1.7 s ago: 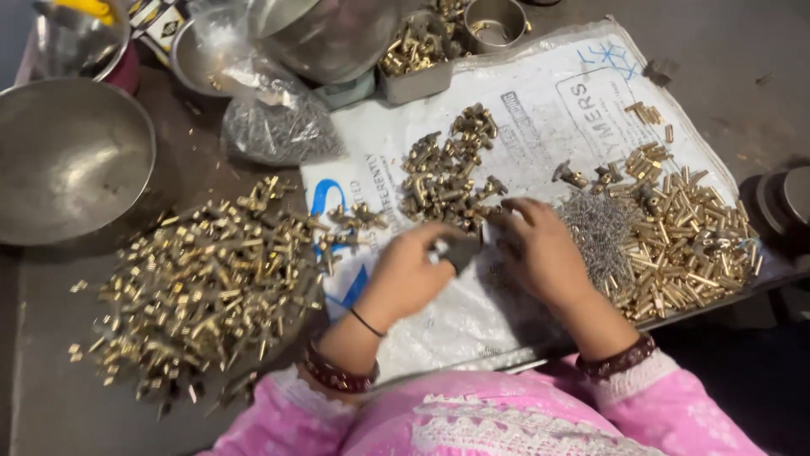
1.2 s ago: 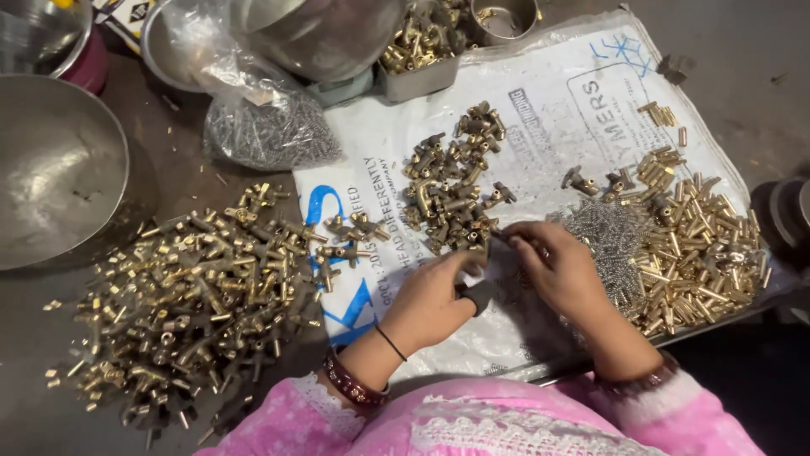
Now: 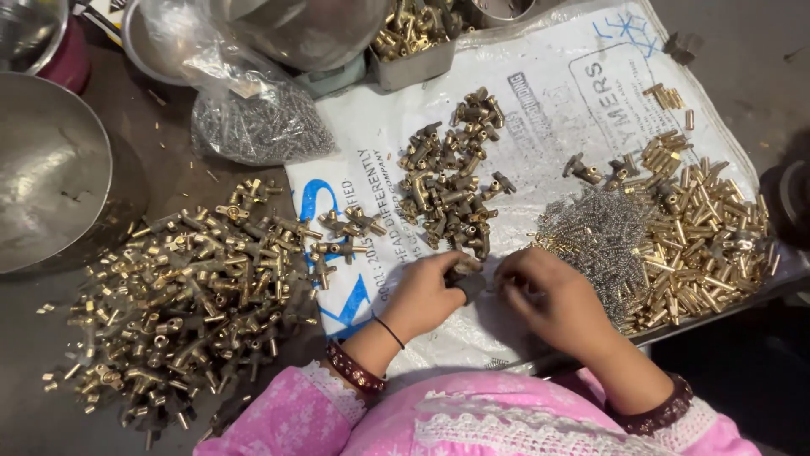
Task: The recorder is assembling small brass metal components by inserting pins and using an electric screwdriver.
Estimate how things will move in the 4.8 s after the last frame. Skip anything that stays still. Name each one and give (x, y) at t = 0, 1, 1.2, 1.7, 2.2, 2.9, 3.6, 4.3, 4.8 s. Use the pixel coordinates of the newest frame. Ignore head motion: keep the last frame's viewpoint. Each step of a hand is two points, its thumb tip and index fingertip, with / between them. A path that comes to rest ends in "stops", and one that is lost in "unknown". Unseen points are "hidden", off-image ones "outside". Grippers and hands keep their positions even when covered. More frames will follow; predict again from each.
brass T-shaped fitting: (466, 266) (470, 285) (465, 283) (475, 287) (551, 240) (592, 150) stops
left hand: (465, 289)/(473, 263) (471, 302)/(499, 285) (470, 304)/(497, 287) (478, 305)/(492, 284) (479, 280)/(483, 304) (474, 270)/(485, 289) (459, 262)/(474, 270) (476, 261)/(481, 293) (482, 259)/(481, 297)
right hand: (505, 300)/(499, 280) (667, 228)/(666, 215) (667, 229)/(675, 210) (501, 268)/(497, 262) (524, 264)/(521, 249) (519, 238)/(522, 227) (485, 284)/(489, 271) (493, 295)/(499, 284) unknown

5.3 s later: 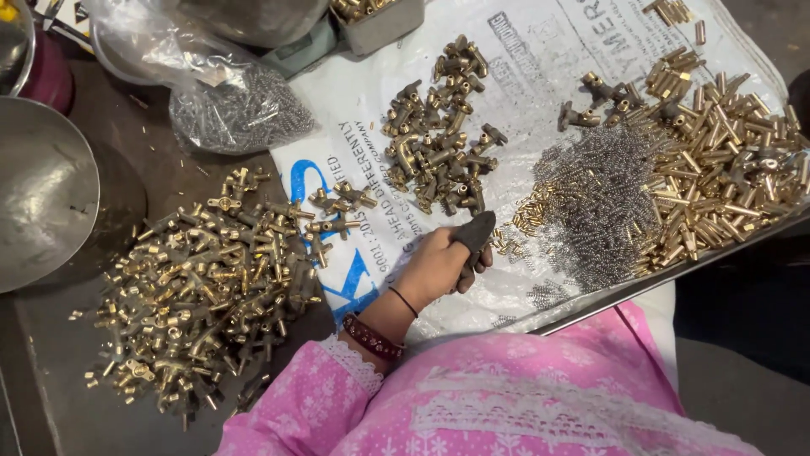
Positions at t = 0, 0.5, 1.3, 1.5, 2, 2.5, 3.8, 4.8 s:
brass T-shaped fitting: (475, 260) (471, 262) hidden hidden hidden hidden (453, 253) (450, 252)
left hand: (482, 227)/(486, 264) (480, 228)/(481, 267) (475, 230)/(478, 260) (480, 226)/(481, 257) (475, 225)/(476, 260) (484, 242)/(486, 264) (473, 275)/(479, 228) (449, 275)/(467, 253)
right hand: (748, 159)/(740, 146) outside/(807, 116) outside outside (798, 261)/(773, 232) (526, 261)/(517, 251) (486, 251)/(482, 225) (477, 252)/(473, 245)

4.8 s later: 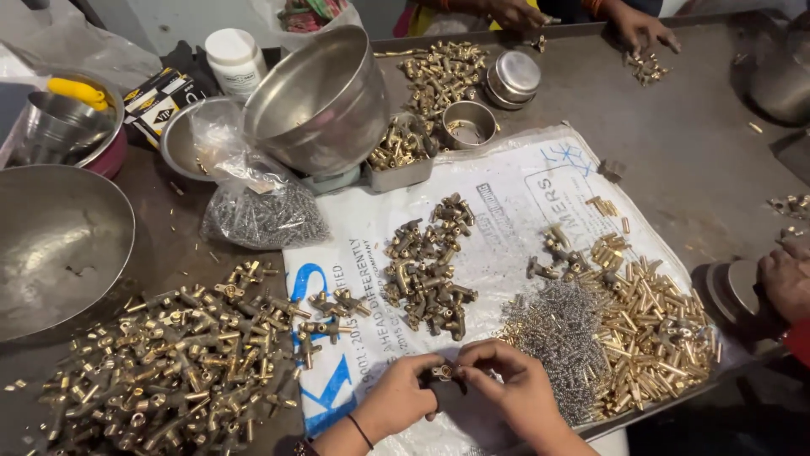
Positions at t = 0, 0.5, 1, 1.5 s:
right hand: (467, 374)/(464, 367) (483, 380)/(481, 376) (626, 316)/(631, 309) (559, 337)/(554, 314)

